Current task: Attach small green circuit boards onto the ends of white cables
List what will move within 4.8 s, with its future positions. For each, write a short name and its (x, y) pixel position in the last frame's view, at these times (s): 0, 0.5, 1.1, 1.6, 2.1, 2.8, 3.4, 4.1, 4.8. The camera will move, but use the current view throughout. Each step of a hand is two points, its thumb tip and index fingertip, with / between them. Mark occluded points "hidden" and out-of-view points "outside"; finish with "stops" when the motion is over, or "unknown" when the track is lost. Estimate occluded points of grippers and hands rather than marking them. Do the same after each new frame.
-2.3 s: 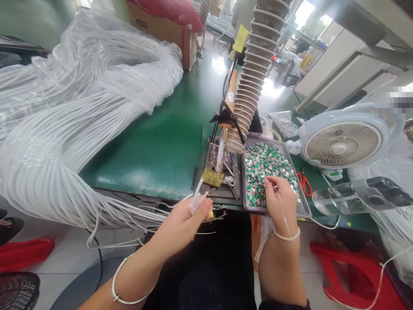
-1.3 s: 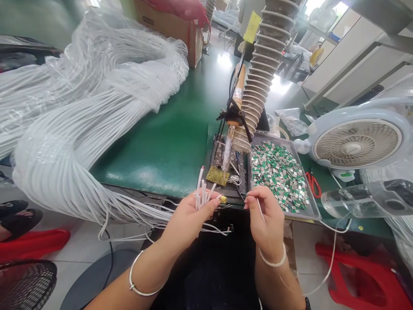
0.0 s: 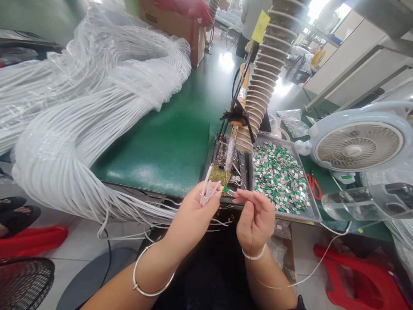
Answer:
bunch of white cable ends: (207, 192) (209, 188) (209, 186) (209, 185) (207, 188) (210, 190) (209, 184) (206, 181) (210, 191)
thin solder wire: (259, 280) (249, 212) (250, 209) (250, 209) (249, 212) (251, 225) (249, 210) (248, 207) (247, 214)
small green circuit board: (226, 189) (228, 186) (228, 182) (229, 181) (227, 187) (227, 189) (227, 183) (225, 178) (224, 186)
left hand: (222, 190)/(223, 191) (223, 187)/(223, 190) (223, 183)/(224, 186) (224, 182)/(225, 186) (223, 187)/(224, 190) (225, 193)/(220, 199) (224, 185)/(221, 191) (223, 183)/(220, 188) (221, 191)/(219, 198)
right hand: (247, 205)/(251, 193) (239, 200)/(232, 196) (238, 195)/(231, 192) (238, 194)/(232, 190) (241, 197)/(234, 190) (240, 198)/(238, 187) (237, 197)/(231, 193) (237, 193)/(230, 189) (236, 200)/(228, 197)

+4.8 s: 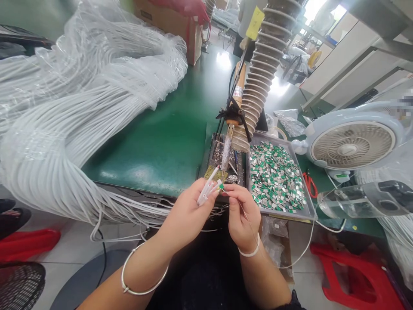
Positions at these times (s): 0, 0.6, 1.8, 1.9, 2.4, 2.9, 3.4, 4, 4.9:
bunch of white cable ends: (206, 191) (191, 198) (208, 200) (207, 200) (208, 197) (206, 192) (204, 193) (203, 188) (204, 183)
thin solder wire: (244, 214) (274, 217) (260, 232) (253, 233) (246, 229) (242, 226) (241, 225) (252, 264) (248, 220)
small green circuit board: (221, 186) (222, 202) hidden hidden hidden hidden hidden hidden hidden
small green circuit board: hidden hidden (238, 200) (231, 203) (227, 195) (224, 191) (223, 191) (222, 187) (225, 182)
left hand: (217, 190)/(216, 197) (207, 197)/(203, 210) (215, 206)/(219, 212) (216, 205)/(220, 210) (220, 201)/(217, 202) (217, 192)/(220, 193) (217, 195)/(219, 195) (218, 189)/(218, 191) (221, 185)/(218, 187)
right hand: (233, 200)/(225, 196) (271, 182)/(263, 178) (245, 206)/(242, 201) (238, 206)/(233, 204) (234, 200)/(229, 196) (229, 197)/(226, 194) (228, 197)/(225, 196) (240, 205)/(239, 190) (235, 198)/(229, 192)

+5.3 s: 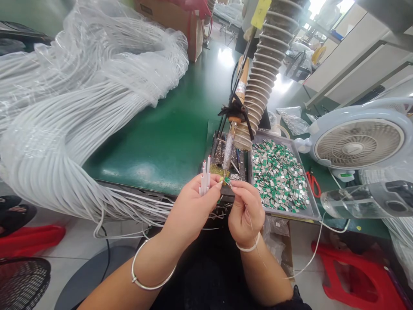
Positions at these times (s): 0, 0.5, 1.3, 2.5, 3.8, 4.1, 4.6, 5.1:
thin solder wire: (250, 220) (250, 220) (250, 221) (250, 228) (247, 212) (250, 216) (249, 214) (245, 214)
left hand: (222, 183)/(220, 184) (221, 182)/(220, 185) (220, 183)/(220, 185) (221, 190)/(219, 195) (221, 185)/(220, 192) stops

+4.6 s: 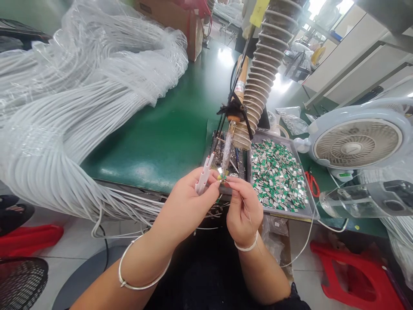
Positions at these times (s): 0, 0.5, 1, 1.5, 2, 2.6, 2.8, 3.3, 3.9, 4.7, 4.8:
bunch of white cable ends: (203, 178) (204, 183) (196, 201) (206, 195) (205, 191) (208, 189) (208, 189) (207, 191) (207, 185) (208, 181) (208, 179)
thin solder wire: (247, 214) (244, 213) (256, 220) (282, 217) (282, 216) (249, 220) (247, 219) (245, 221) (247, 224) (246, 222) (246, 221)
small green circuit board: (223, 177) (221, 179) (219, 203) hidden hidden hidden hidden hidden hidden hidden hidden
small green circuit board: hidden hidden hidden hidden hidden (230, 193) (226, 190) (224, 190) (224, 185) (225, 182) (226, 181)
left hand: (219, 182)/(218, 187) (217, 184)/(217, 189) (206, 198)/(212, 201) (207, 207)/(213, 210) (214, 200)/(214, 201) (219, 193)/(220, 193) (221, 192)/(221, 193) (221, 192)/(221, 193) (219, 187)/(220, 189) (221, 183)/(221, 185) (222, 182)/(221, 185)
right hand: (234, 193)/(226, 185) (233, 197)/(225, 190) (249, 206)/(241, 201) (273, 184)/(271, 181) (274, 184)/(272, 179) (237, 194)/(233, 190) (232, 192)/(230, 191) (230, 194)/(228, 196) (236, 203)/(234, 193) (235, 198)/(229, 190) (234, 197)/(228, 189)

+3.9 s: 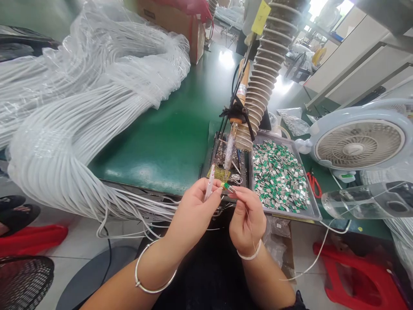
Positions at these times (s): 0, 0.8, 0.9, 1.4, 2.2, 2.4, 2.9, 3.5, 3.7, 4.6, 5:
thin solder wire: (250, 224) (248, 222) (248, 221) (246, 219) (246, 221) (247, 227) (243, 225) (246, 210) (245, 208) (243, 207) (241, 211)
small green circuit board: (226, 186) (228, 183) (228, 182) (228, 179) (228, 182) (226, 185) (226, 193) (224, 181) (225, 179) (225, 177) (224, 184)
left hand: (221, 187)/(222, 189) (223, 184)/(223, 186) (224, 182)/(223, 186) (224, 181)/(223, 183) (224, 183)/(223, 185) (223, 186)/(222, 189) (223, 194)/(223, 202) (224, 184)/(221, 190) (223, 183)/(221, 188) (223, 181)/(222, 185) (220, 191)/(219, 195)
right hand: (239, 203)/(236, 193) (237, 199)/(231, 191) (237, 198)/(231, 189) (236, 196)/(230, 187) (235, 199)/(228, 189) (237, 202)/(231, 190) (234, 197)/(228, 193) (236, 198)/(229, 190) (236, 196)/(229, 188) (234, 194)/(227, 186) (234, 200)/(226, 193)

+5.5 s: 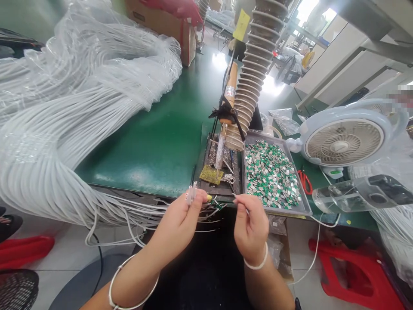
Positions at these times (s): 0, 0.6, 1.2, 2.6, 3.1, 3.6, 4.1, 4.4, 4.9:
bunch of white cable ends: (192, 195) (198, 190) (192, 190) (198, 193) (202, 196) (204, 192) (203, 190) (203, 190) (203, 183)
thin solder wire: (248, 215) (270, 214) (263, 222) (241, 227) (228, 236) (235, 222) (235, 223) (234, 224) (239, 223)
small green circuit board: hidden hidden hidden (224, 198) (214, 197) (220, 194) (218, 192) (218, 192) (218, 187)
left hand: (203, 196)/(209, 202) (202, 203)/(207, 199) (201, 200)/(204, 197) (211, 195)/(215, 197) (213, 199)/(212, 203) (215, 197)/(215, 198) (215, 194)/(217, 193) (214, 193)/(217, 193) (215, 187)/(215, 187)
right hand: (242, 206)/(234, 200) (265, 180)/(262, 180) (259, 188)/(254, 187) (230, 204)/(227, 203) (219, 202)/(211, 200) (226, 199)/(223, 194) (223, 197)/(221, 199) (222, 198)/(219, 198) (232, 207)/(235, 190)

